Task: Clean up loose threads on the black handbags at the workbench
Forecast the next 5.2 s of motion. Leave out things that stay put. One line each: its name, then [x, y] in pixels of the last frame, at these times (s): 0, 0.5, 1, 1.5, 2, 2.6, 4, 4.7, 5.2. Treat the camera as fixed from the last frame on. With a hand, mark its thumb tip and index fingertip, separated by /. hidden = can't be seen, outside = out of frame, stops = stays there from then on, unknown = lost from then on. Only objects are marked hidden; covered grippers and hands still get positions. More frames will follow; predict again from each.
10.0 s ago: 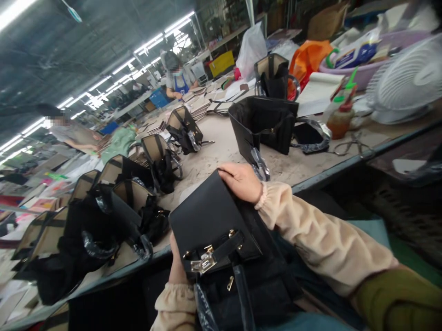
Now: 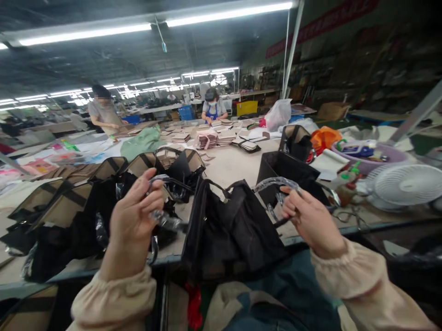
black handbag with wrapped handles: [231, 232] [233, 209] [226, 218] [232, 218] [237, 228] [239, 226] [242, 218] [240, 221] [240, 223]
left hand: [155, 193]/[160, 180] [178, 207]/[171, 186] [208, 238]/[203, 217] [211, 221]/[212, 216] [217, 219]/[221, 216] [221, 218]/[222, 217] [215, 217]/[218, 219] [219, 210]/[220, 208] [220, 212]/[222, 210]
right hand: [288, 199]/[282, 197] [292, 243]/[284, 238] [242, 315]/[243, 316] [251, 314]/[238, 299] [228, 215]/[220, 211] [221, 213]/[223, 214] [203, 226]/[201, 226] unknown

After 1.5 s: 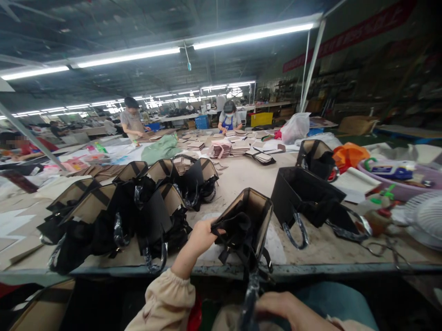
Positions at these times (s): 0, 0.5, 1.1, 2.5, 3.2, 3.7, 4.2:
black handbag with wrapped handles: [245, 232] [251, 243] [251, 241] [255, 233] [253, 236] [254, 238] [253, 248]
left hand: [222, 232]/[224, 226] [229, 230]/[232, 227] [232, 229]/[233, 228] [227, 227]/[229, 230] [231, 220]/[232, 219] [233, 223]/[234, 221] [236, 225]/[237, 223]
right hand: outside/[250, 325] [243, 228]/[234, 223] [234, 225]/[236, 226] [215, 236]/[214, 236] unknown

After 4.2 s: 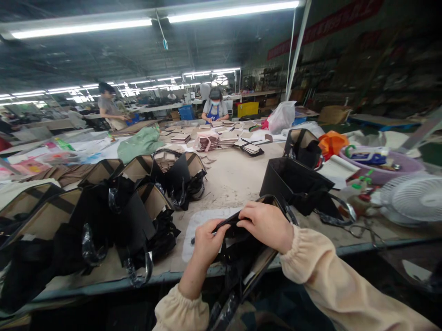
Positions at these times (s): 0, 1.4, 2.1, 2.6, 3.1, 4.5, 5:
black handbag with wrapped handles: [247, 250] [248, 246] [259, 242] [257, 243] [255, 244] [248, 245] [249, 246]
left hand: [227, 226]/[228, 223] [233, 219]/[234, 215] unknown
right hand: [239, 220]/[243, 222] [244, 212]/[250, 214] [254, 209]/[259, 212] unknown

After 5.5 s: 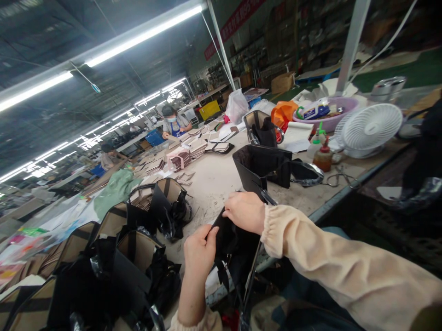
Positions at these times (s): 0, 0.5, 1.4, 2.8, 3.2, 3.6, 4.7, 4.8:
black handbag with wrapped handles: [237, 253] [237, 252] [236, 248] [243, 236] [243, 235] [241, 234] [242, 236] [243, 237]
left hand: [215, 228]/[216, 233] [216, 229]/[217, 234] [218, 211]/[215, 220] [220, 212]/[217, 222] [220, 212]/[216, 222] [218, 212]/[218, 216] [221, 204]/[218, 211] [222, 205]/[219, 212]
right hand: [223, 211]/[230, 212] [224, 212]/[224, 205] [222, 224]/[233, 212] [233, 196]/[231, 191] [231, 196]/[232, 191] [230, 197]/[233, 192] [246, 194]/[243, 200] [242, 189]/[243, 193]

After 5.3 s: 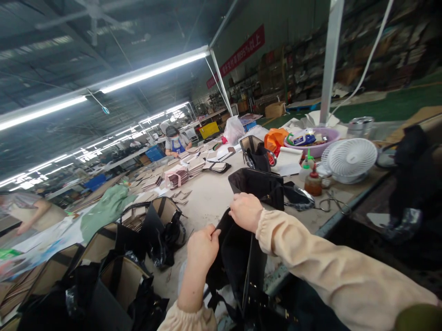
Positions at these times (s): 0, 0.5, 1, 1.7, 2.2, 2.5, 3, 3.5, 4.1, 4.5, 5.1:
left hand: [218, 231]/[215, 238] [218, 230]/[214, 239] [217, 231]/[213, 239] [216, 231]/[219, 226] [222, 219]/[221, 225] [223, 219]/[221, 226] [223, 218]/[223, 215] [224, 218]/[224, 222] [228, 214]/[226, 218] [225, 212]/[223, 219] [222, 214]/[219, 218]
right hand: [230, 211]/[234, 210] [230, 210]/[234, 210] [232, 211]/[235, 211] [230, 209]/[234, 210] [232, 207]/[235, 208] [233, 207]/[235, 208] [231, 209]/[235, 209] [231, 209]/[234, 209] [233, 207]/[235, 208] [234, 214]/[234, 204] outside/[230, 300]

